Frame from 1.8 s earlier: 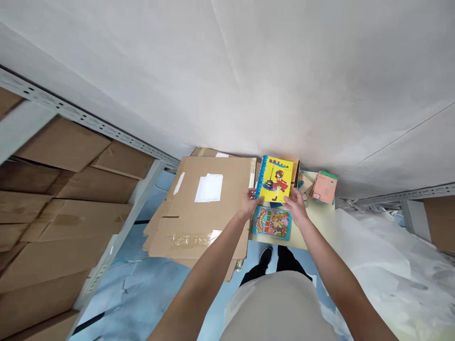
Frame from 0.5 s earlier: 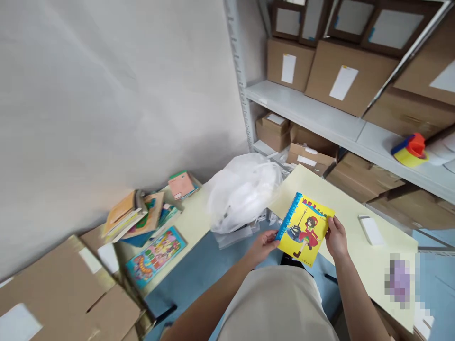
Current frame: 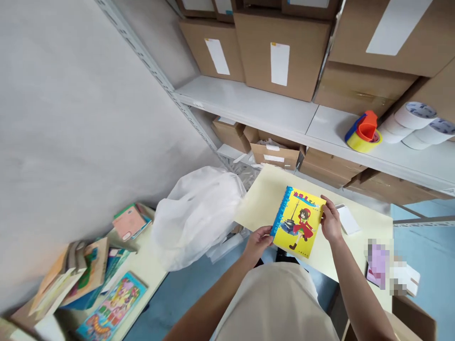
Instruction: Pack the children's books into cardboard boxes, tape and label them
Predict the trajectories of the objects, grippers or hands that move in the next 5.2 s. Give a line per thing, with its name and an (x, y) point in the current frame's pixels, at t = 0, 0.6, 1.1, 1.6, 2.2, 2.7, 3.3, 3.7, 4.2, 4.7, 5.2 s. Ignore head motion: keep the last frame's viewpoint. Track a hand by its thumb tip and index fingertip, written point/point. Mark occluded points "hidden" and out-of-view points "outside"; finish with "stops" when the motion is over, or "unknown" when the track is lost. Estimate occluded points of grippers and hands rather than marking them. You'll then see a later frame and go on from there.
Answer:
yellow children's book with blue spine: (299, 222) (296, 222) (302, 219) (303, 221) (311, 226) (314, 228) (325, 227) (325, 223) (288, 204) (268, 195) (271, 184)
left hand: (275, 237)/(275, 229) (273, 227)/(278, 226) (276, 215)/(290, 223) (279, 226)/(284, 223) (288, 237)/(291, 229) (291, 240)/(294, 231) (300, 222)/(304, 222) (307, 222)/(305, 219) (274, 208)/(272, 199) (257, 204)/(256, 194) (256, 194)/(259, 185)
right hand: (322, 203)/(319, 198) (326, 213)/(326, 206) (320, 208)/(325, 202) (335, 212)/(334, 205) (341, 214)/(340, 208) (345, 217)/(343, 208) (341, 213)/(341, 206) (340, 214)/(339, 204) (295, 214)/(298, 205) (269, 204)/(277, 202) (272, 199)/(280, 191)

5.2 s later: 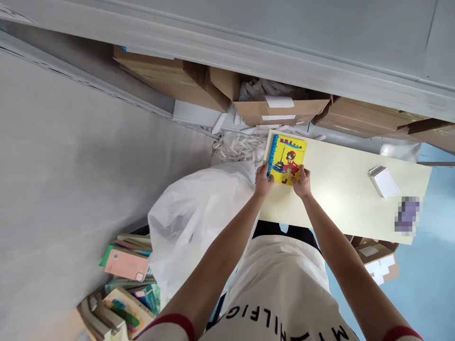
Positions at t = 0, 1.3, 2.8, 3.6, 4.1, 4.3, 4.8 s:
orange and blue tape dispenser: hidden outside (372, 206) stops
white foam wrapping sheet: hidden hidden (248, 242) (180, 305) outside (213, 339) (300, 249)
left hand: (270, 176)/(270, 163) outside (349, 235)/(338, 217) (154, 335)/(166, 315) outside outside (222, 215)/(222, 195)
right hand: (292, 178)/(299, 164) outside (381, 224)/(394, 211) (185, 295)/(163, 284) outside (306, 296)/(305, 284) (371, 237)/(377, 230)

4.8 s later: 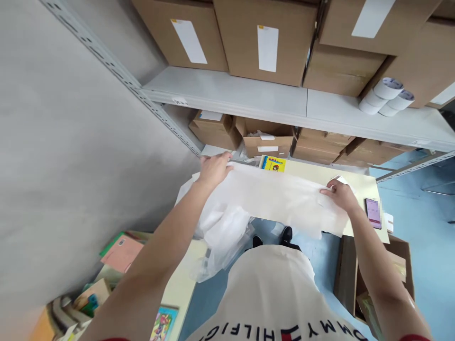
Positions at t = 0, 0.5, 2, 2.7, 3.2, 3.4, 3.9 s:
yellow children's book with blue spine: (273, 166) (273, 166) (284, 160) (307, 206) (307, 206) (308, 206) (328, 202)
white foam wrapping sheet: (274, 197) (280, 203) (276, 201) (276, 201) (276, 201) (277, 200) (295, 196)
left hand: (230, 167)/(232, 159) (282, 213)/(280, 199) (274, 170)/(273, 168) (295, 216)/(294, 206) (295, 217)/(297, 204) (295, 217)/(296, 204) (323, 212)/(323, 206)
right hand: (318, 190)/(325, 190) (310, 191)/(311, 185) unknown

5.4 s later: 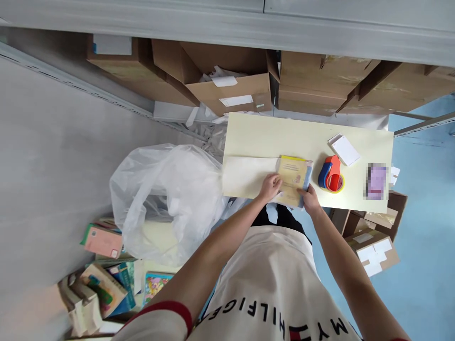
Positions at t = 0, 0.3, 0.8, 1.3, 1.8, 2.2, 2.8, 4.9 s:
yellow children's book with blue spine: (294, 180) (304, 180) (278, 176) (277, 178) (246, 172) (241, 160) (231, 131) hidden
white foam wrapping sheet: (263, 177) (276, 179) (272, 178) (276, 180) (253, 175) (246, 165) (234, 136) hidden
left hand: (280, 180)/(281, 176) (297, 186)/(296, 179) (267, 180)/(266, 173) (273, 186)/(272, 176) (245, 174)/(253, 173) (243, 166)/(244, 166) unknown
right hand: (296, 189)/(297, 182) (302, 192)/(303, 185) (282, 190)/(291, 177) (288, 184)/(290, 180) (264, 186)/(272, 176) (262, 181)/(270, 173) (251, 158)/(262, 146) unknown

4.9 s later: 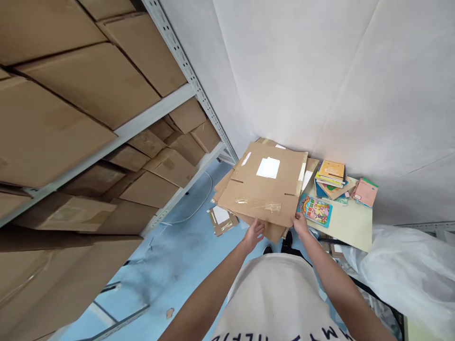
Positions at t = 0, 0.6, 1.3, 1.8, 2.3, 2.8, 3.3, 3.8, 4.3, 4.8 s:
brown cardboard box with white labels: (264, 182) (256, 177) (259, 164) (421, 321) hidden outside outside outside outside outside
left hand: (255, 216)/(262, 219) (233, 196)/(231, 192) (200, 184)/(199, 179) (367, 255)/(347, 237) outside outside outside outside outside outside

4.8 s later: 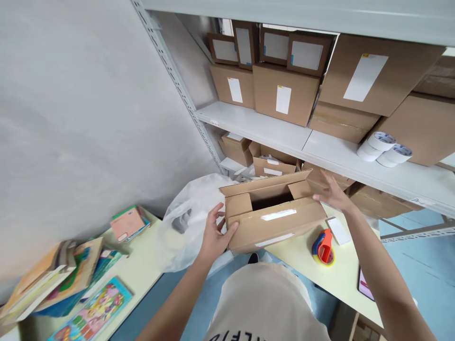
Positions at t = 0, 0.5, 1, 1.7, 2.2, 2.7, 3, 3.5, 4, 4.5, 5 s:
orange and blue tape dispenser: (323, 247) (323, 247) (323, 247) (323, 247) (323, 247) (323, 247) (323, 247) (323, 247) (331, 248) (343, 246) (328, 200)
brown cardboard box with white labels: (272, 210) (273, 215) (288, 215) (287, 209) (287, 211) (292, 217) (290, 215) (292, 210) (292, 198) (298, 198) (292, 217)
left hand: (236, 221)/(223, 205) (233, 220)/(227, 204) (254, 187)/(251, 173) (259, 194)/(261, 181) (263, 194)/(264, 180) (267, 205)/(266, 186) (263, 204)/(263, 186) (276, 230)/(282, 195) (281, 214)/(279, 184) (292, 214)/(289, 186) (275, 238)/(284, 210)
right hand: (310, 196)/(315, 171) (313, 203)/(308, 196) (336, 225)/(333, 214) (315, 223)/(328, 214) (320, 225)/(329, 217) (322, 231)/(332, 222) (320, 232)/(331, 222) (342, 230)/(344, 225) (327, 261)/(330, 254) (348, 260)/(345, 259) (342, 192)/(352, 206)

